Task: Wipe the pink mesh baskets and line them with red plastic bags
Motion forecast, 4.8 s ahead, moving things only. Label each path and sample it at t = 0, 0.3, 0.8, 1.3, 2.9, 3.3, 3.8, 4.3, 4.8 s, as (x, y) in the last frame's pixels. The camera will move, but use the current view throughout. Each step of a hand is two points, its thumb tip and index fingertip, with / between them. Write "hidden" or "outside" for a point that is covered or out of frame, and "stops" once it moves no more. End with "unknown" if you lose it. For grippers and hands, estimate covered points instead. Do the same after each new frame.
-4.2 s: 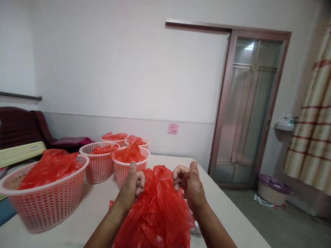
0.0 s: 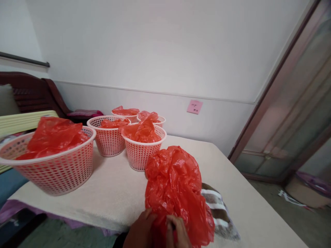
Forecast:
pile of red plastic bags: (174, 193) (172, 191) (172, 178) (168, 178) (153, 182) (150, 181) (145, 179) (141, 177) (148, 182)
pink mesh basket: (143, 147) (143, 147) (143, 147) (143, 147) hidden (197, 145) (197, 166) (198, 167) (194, 163)
red plastic bag: (142, 132) (142, 132) (142, 132) (142, 132) hidden (190, 133) (193, 152) (195, 150) (193, 137)
left hand: (150, 227)/(158, 215) (147, 221)/(154, 210) (154, 200)/(159, 194) (131, 171)/(131, 171) unknown

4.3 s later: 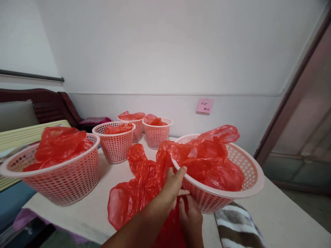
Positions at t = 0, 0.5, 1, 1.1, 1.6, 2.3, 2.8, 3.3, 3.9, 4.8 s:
pile of red plastic bags: (146, 189) (154, 196) (162, 188) (162, 188) (158, 183) (155, 181) (146, 180) (139, 176) (132, 177) (123, 179)
pink mesh basket: (215, 180) (209, 175) (209, 175) (209, 175) (210, 179) (212, 184) (213, 186) (203, 195) (194, 193) (195, 199)
red plastic bag: (208, 160) (204, 143) (204, 143) (204, 143) (208, 154) (210, 156) (210, 158) (195, 172) (189, 169) (206, 186)
left hand: (184, 165)/(184, 166) (144, 188)/(139, 177) (166, 211)/(152, 188) (165, 213)/(154, 190) (150, 190)/(152, 190) (147, 180)/(146, 174) (171, 205)/(171, 203) (142, 197)/(145, 196) (135, 210)/(142, 206) (202, 215)/(187, 164)
right hand: (182, 198)/(180, 193) (181, 203)/(182, 196) (201, 180)/(201, 169) (206, 167)/(209, 156) (212, 181)/(213, 183) (225, 190)/(228, 191) (228, 199)/(231, 199) (221, 217)/(223, 219) (210, 209)/(213, 215) (215, 238)/outside

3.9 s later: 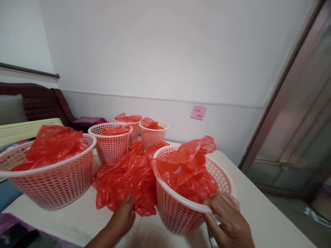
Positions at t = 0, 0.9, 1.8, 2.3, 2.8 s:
pink mesh basket: (190, 194) (191, 199) (189, 199) (189, 196) (187, 200)
red plastic bag: (187, 170) (201, 186) (197, 188) (198, 183) (191, 171)
left hand: (130, 213)/(136, 208) (197, 214)/(184, 166) (179, 194)/(185, 191) (179, 190)/(187, 184) (170, 157)/(173, 154)
right hand: (204, 207)/(206, 213) (208, 234)/(207, 243) (207, 232)/(207, 242) (207, 227)/(204, 234) (200, 219)/(204, 223)

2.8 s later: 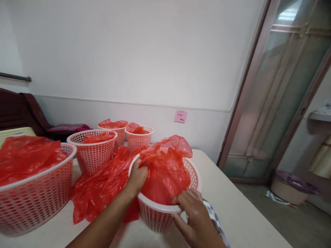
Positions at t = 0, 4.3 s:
pink mesh basket: (162, 196) (169, 181)
red plastic bag: (164, 170) (192, 145)
brown and white striped towel: (214, 220) (204, 230)
left hand: (150, 160)/(153, 157) (158, 178)/(159, 179)
right hand: (173, 210)/(176, 213) (209, 205)/(209, 202)

